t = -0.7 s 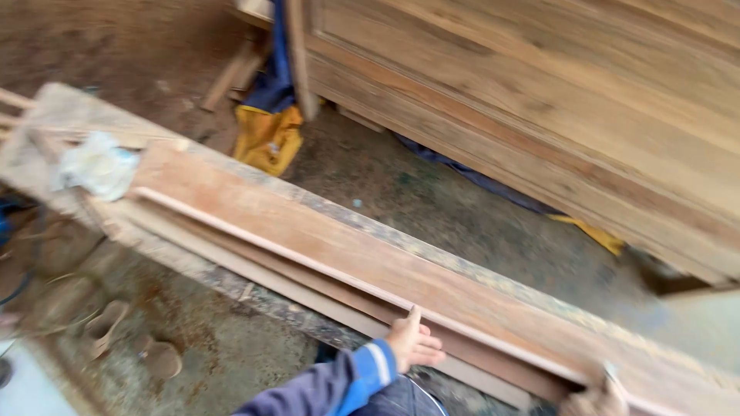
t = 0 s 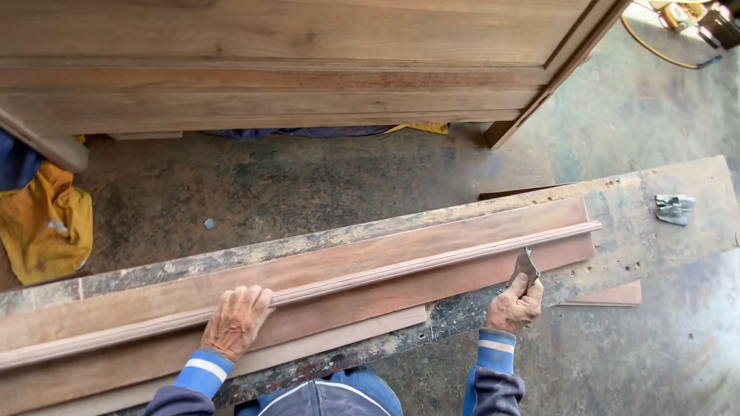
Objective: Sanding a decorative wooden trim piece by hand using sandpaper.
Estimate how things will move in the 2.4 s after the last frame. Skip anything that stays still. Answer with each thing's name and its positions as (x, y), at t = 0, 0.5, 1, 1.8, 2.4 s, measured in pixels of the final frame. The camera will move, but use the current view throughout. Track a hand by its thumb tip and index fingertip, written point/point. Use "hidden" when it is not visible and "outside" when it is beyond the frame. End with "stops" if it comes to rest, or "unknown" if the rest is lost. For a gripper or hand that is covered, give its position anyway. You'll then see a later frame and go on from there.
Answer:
long wooden trim piece: (277, 300) (292, 307) (301, 304) (305, 302) (299, 308)
gray sandpaper piece: (524, 268) (471, 260) (392, 282) (373, 287) (388, 282)
left hand: (261, 312)/(266, 292) (284, 319)/(278, 299) (298, 319)/(278, 307) (300, 319)/(282, 305) (282, 322)/(280, 302)
right hand: (522, 271)/(523, 263) (464, 271)/(470, 257) (387, 290)/(384, 276) (370, 296)/(363, 279) (386, 290)/(379, 275)

